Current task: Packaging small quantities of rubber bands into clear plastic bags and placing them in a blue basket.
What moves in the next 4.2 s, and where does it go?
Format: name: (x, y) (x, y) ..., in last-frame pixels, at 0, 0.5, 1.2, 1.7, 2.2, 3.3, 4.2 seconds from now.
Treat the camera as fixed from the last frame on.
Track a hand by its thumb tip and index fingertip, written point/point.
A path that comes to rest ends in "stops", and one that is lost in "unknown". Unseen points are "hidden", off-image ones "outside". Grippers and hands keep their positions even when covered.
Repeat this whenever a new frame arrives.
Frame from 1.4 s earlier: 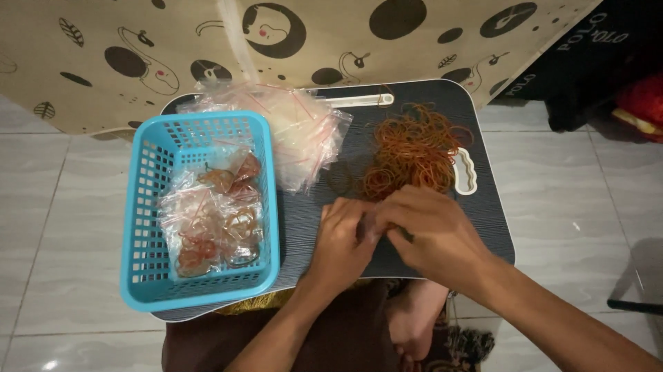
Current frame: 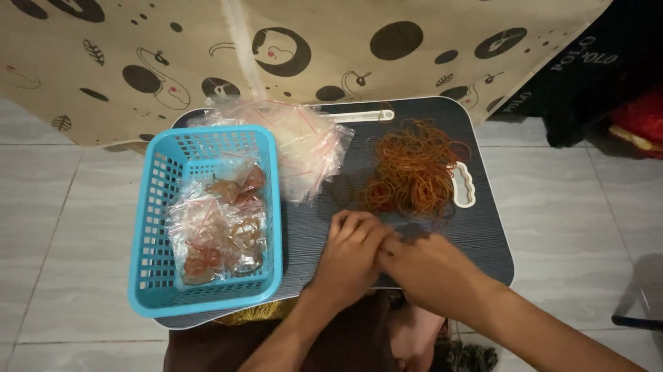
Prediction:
small clear zip bag: hidden hidden (362, 232) (363, 232) (368, 233) hidden (383, 226)
small pinch of orange rubber bands: hidden hidden hidden (440, 186) (384, 212) hidden hidden
left hand: (377, 251)/(391, 234) (379, 240)/(389, 231) (377, 226)/(373, 224) (378, 225)/(375, 226) (384, 227)/(378, 228) (374, 241)/(380, 225) (392, 232)/(392, 225)
right hand: (407, 268)/(388, 259) (409, 259)/(380, 260) (441, 183)/(445, 180) (428, 183)/(444, 183) (398, 218)/(389, 212) (389, 248)/(380, 255) (395, 216)/(387, 213)

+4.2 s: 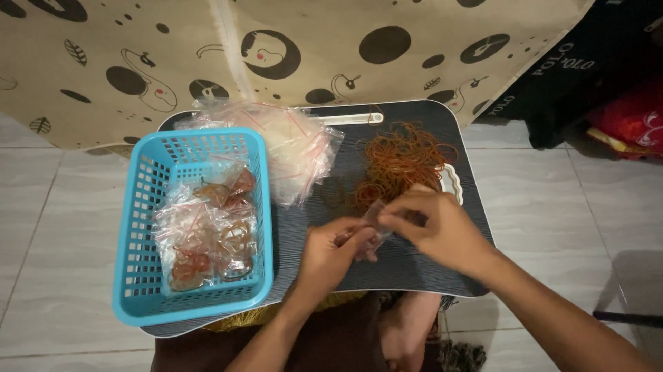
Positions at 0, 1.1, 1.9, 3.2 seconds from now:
left hand: (382, 234)/(381, 227) (371, 231)/(369, 215) (363, 230)/(367, 230) (361, 233)/(364, 238)
right hand: (384, 218)/(376, 215) (377, 229)/(378, 227) (374, 237)/(371, 233) (375, 233)/(380, 235)

